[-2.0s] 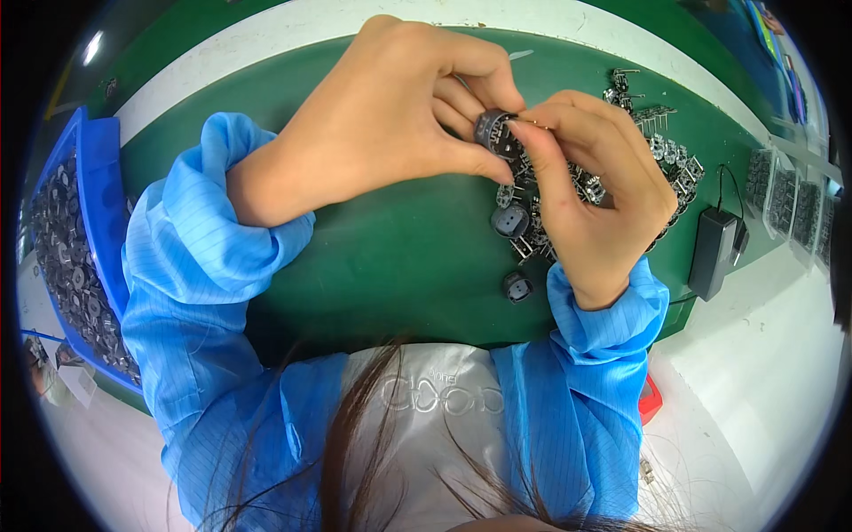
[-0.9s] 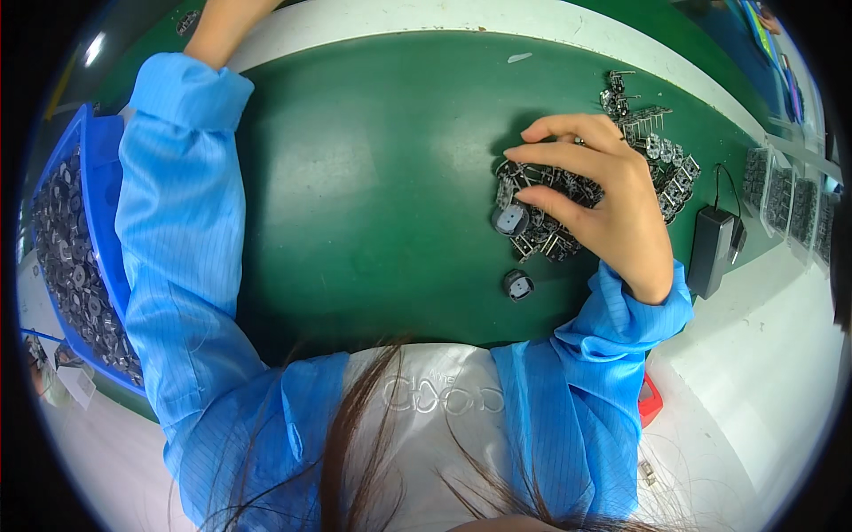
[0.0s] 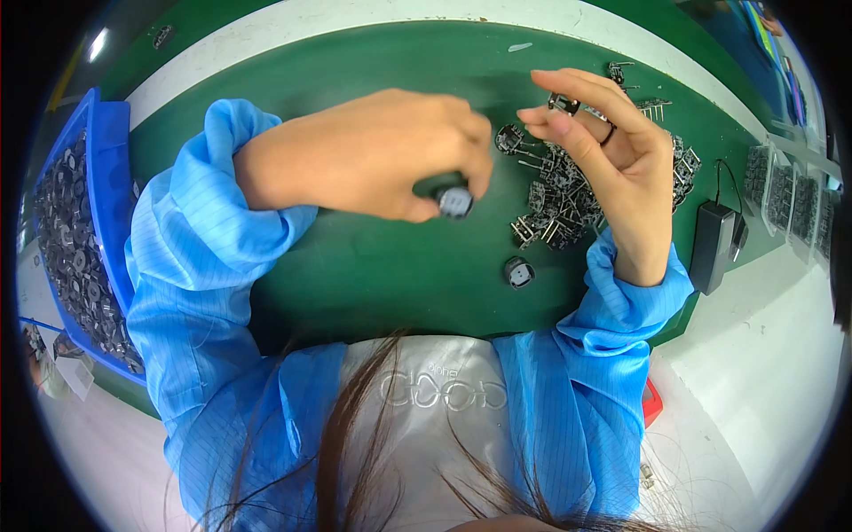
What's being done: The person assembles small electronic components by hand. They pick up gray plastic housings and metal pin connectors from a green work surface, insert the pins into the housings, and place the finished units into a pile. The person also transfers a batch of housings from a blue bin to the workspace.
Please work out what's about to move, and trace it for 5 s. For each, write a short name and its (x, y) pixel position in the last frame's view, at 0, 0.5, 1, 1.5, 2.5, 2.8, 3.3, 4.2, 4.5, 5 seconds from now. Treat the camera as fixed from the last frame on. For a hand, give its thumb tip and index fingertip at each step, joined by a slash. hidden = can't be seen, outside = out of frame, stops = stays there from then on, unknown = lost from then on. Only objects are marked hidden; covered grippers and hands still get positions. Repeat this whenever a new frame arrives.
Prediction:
gray plastic housing: (454, 201) (507, 112) (502, 122) (499, 117) hidden hidden hidden hidden hidden hidden
gray plastic housing: (518, 271) (518, 271) (518, 271) (518, 271) (518, 271) (519, 228) (515, 110) (509, 114) (533, 85) hidden
metal pin connector: (563, 104) (527, 113) (521, 121) (514, 111) hidden hidden hidden hidden hidden hidden
metal pin connector: hidden hidden hidden hidden hidden (551, 95) (527, 118) hidden hidden hidden
left hand: (432, 203)/(469, 187) (488, 141)/(505, 93) (480, 144)/(500, 103) (482, 136)/(497, 104) (477, 110)/(500, 84) (488, 288)/(529, 272) (492, 135)/(518, 91) (506, 131)/(521, 101) (516, 70)/(532, 56) outside
right hand: (547, 119)/(535, 86) (531, 115)/(538, 91) (530, 119)/(533, 105) (516, 117)/(529, 92) (524, 127)/(535, 117) (565, 91)/(560, 80) (548, 102)/(558, 88) (517, 117)/(505, 44) (549, 96)/(576, 26) (478, 145)/outside

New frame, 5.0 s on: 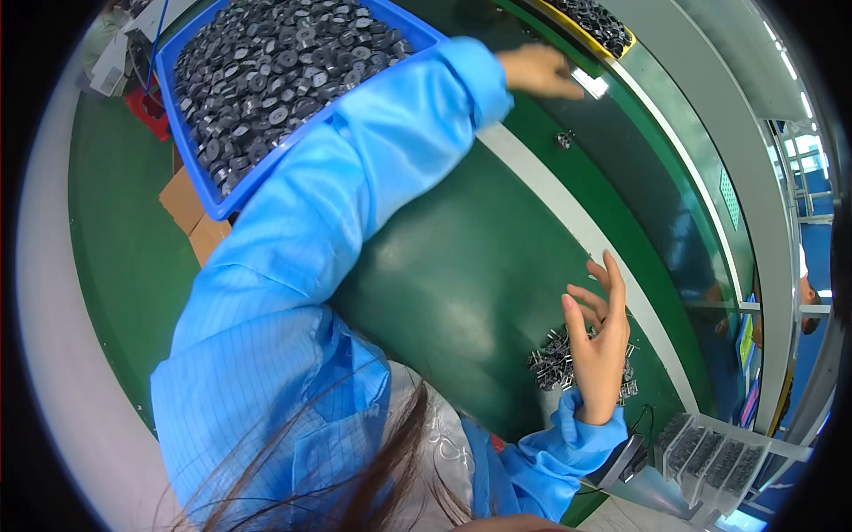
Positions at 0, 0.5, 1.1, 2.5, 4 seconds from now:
batch of gray plastic housings: hidden hidden (287, 43) (343, 8) (494, 275)
left hand: (567, 88)/(556, 69) (259, 17)/(244, 22) (245, 29)/(240, 34) (337, 1)/outside (518, 222)/(514, 234)
right hand: (564, 299)/(607, 249) (349, 110)/(373, 49) (319, 24)/(356, 20) outside (578, 235)/(619, 223)

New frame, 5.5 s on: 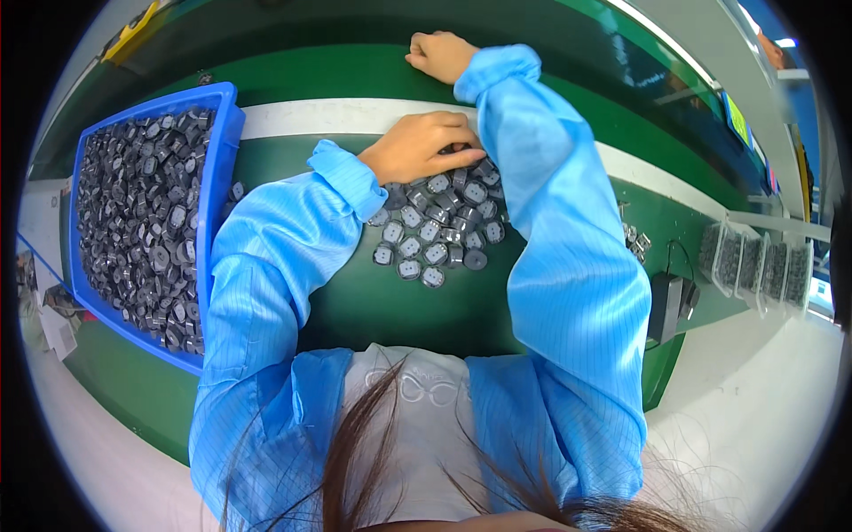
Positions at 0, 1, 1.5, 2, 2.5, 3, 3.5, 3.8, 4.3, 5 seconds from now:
gray plastic housing: hidden (548, 139) (565, 170) (566, 161) (544, 173) (556, 177) (552, 186) (563, 164) (557, 182) (558, 201)
metal pin connector: hidden hidden hidden hidden hidden (572, 205) (576, 211) (591, 191) (576, 202) (566, 201)
left hand: (474, 157)/(468, 149) (564, 155)/(562, 150) (562, 177)/(569, 169) (566, 176)/(569, 165) (538, 186)/(549, 183) (545, 194)/(561, 179) (556, 210)/(567, 198) (564, 196)/(572, 187) (557, 205)/(568, 184) (538, 211)/(553, 187)
right hand: (401, 62)/(412, 52) (594, 176)/(596, 166) (609, 179)/(613, 172) (652, 189)/(652, 173) (569, 221)/(566, 206) (577, 203)/(575, 197) (575, 195)/(580, 171) (594, 198)/(585, 169) (583, 198)/(586, 187) (571, 196)/(576, 188)

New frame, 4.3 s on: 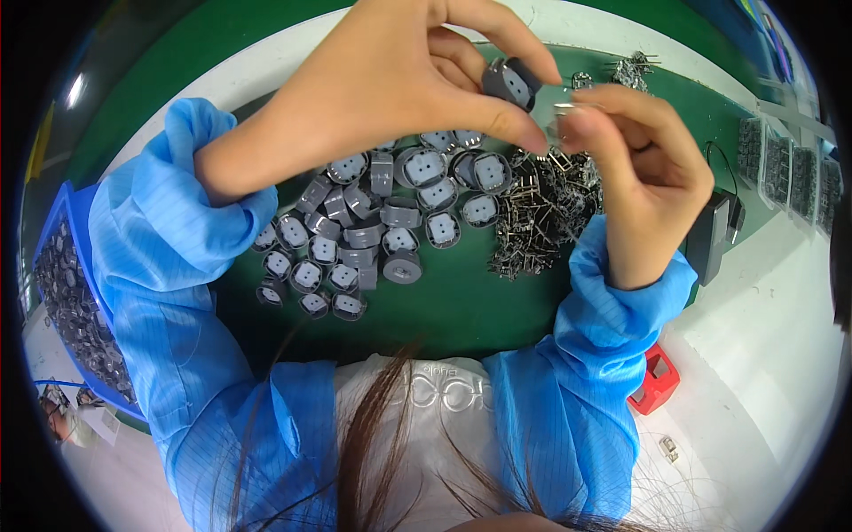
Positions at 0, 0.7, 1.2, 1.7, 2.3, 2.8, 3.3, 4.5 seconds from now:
gray plastic housing: (511, 84) (526, 116) (513, 96) hidden hidden hidden hidden hidden
gray plastic housing: (523, 132) (523, 132) (523, 132) (523, 132) (524, 111) (553, 119) (538, 93) hidden
metal pin connector: (562, 117) (542, 116) (523, 109) hidden hidden hidden hidden hidden
metal pin connector: hidden hidden hidden hidden (592, 106) (591, 119) (568, 105) hidden
left hand: (520, 133)/(537, 82) (490, 145)/(513, 92) (493, 127)/(527, 83) outside (503, 132)/(531, 99) (524, 150)/(570, 94) (564, 132)/(574, 77) outside
right hand: (575, 107)/(578, 83) (552, 104)/(556, 88) (513, 114)/(519, 37) (582, 89)/(587, 67) (608, 102)/(606, 85) (591, 111)/(598, 86) (583, 96)/(591, 70) (579, 82)/(597, 62)

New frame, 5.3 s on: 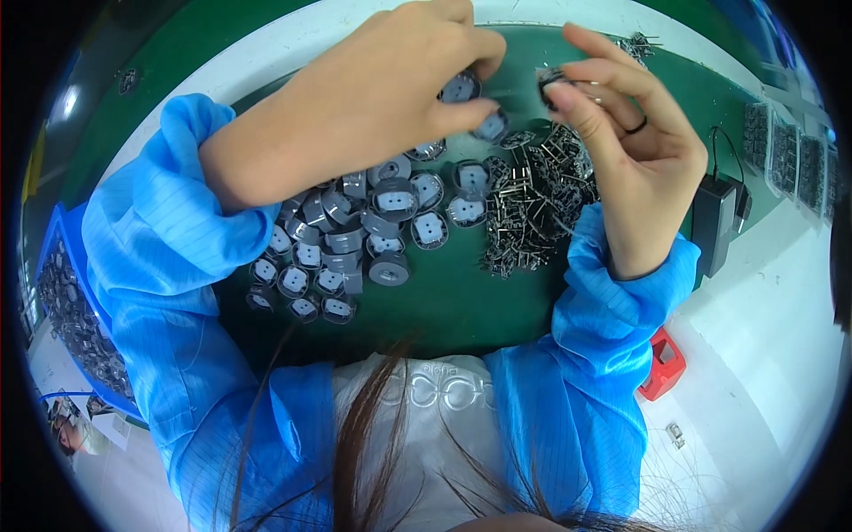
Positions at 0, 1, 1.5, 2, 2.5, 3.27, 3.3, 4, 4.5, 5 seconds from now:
gray plastic housing: (458, 88) (521, 91) (518, 75) hidden hidden hidden hidden hidden hidden hidden
gray plastic housing: (490, 125) (516, 124) (516, 124) (516, 124) (458, 79) (490, 142) (493, 141) (523, 106) (519, 105) (530, 80)
metal pin connector: (552, 88) (536, 97) (536, 96) hidden hidden hidden hidden hidden hidden hidden
metal pin connector: hidden hidden hidden hidden (556, 113) (606, 84) (603, 83) (543, 106) (535, 105) (539, 86)
left hand: (466, 120)/(480, 73) (479, 120)/(516, 79) (512, 106)/(521, 68) outside (452, 104)/(474, 62) (474, 150)/(515, 109) (473, 154)/(512, 113) (518, 150)/(528, 106) (519, 146)/(528, 107) (518, 103)/(541, 65)
right hand: (561, 91)/(564, 53) (558, 90)/(558, 64) (525, 84)/(516, 40) (520, 153)/(544, 114) (566, 103)/(533, 67) (592, 77)/(594, 52) (594, 79)/(598, 53) (554, 103)/(556, 81) (552, 94)/(558, 79) (541, 86)/(551, 40)

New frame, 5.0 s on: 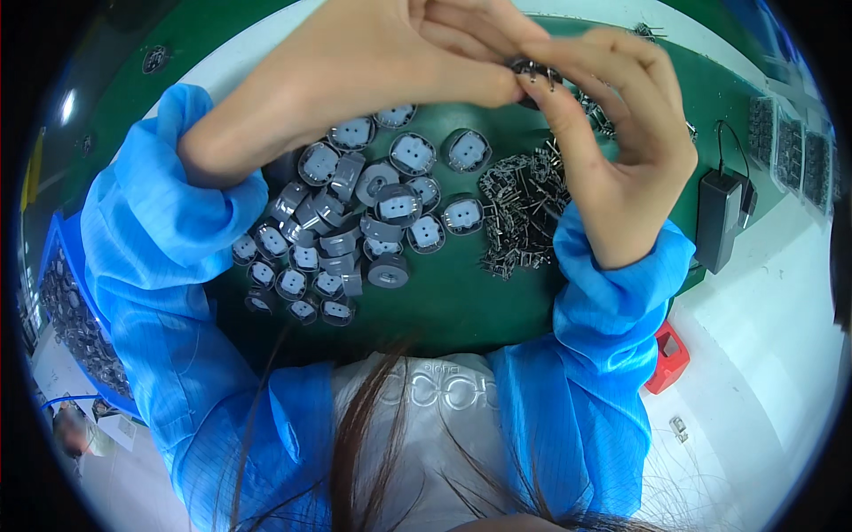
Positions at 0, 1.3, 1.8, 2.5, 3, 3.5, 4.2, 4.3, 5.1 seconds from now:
gray plastic housing: (413, 153) (466, 107) (512, 93) (524, 77) hidden hidden hidden hidden hidden
gray plastic housing: (395, 113) (395, 113) (395, 113) (395, 113) (395, 113) (403, 100) (501, 96) (504, 96) (516, 68)
metal pin connector: hidden (568, 101) (539, 93) (541, 101) hidden hidden hidden hidden hidden
metal pin connector: hidden (495, 168) (495, 168) (495, 168) (495, 168) (495, 168) (517, 97) (521, 99) (530, 93)
left hand: (520, 98)/(543, 58) (464, 132)/(501, 81) (506, 128)/(515, 86) (504, 110)/(532, 74) outside (392, 132)/(443, 93) (490, 130)/(495, 74) (493, 134)/(500, 82) (484, 100)/(522, 68)
right hand: (543, 79)/(554, 32) (565, 103)/(562, 73) (545, 93)/(555, 74) (525, 93)/(523, 36) (513, 174)/(497, 147) (547, 86)/(552, 69) (542, 96)/(544, 69) (546, 98)/(548, 72) (524, 86)/(520, 37)

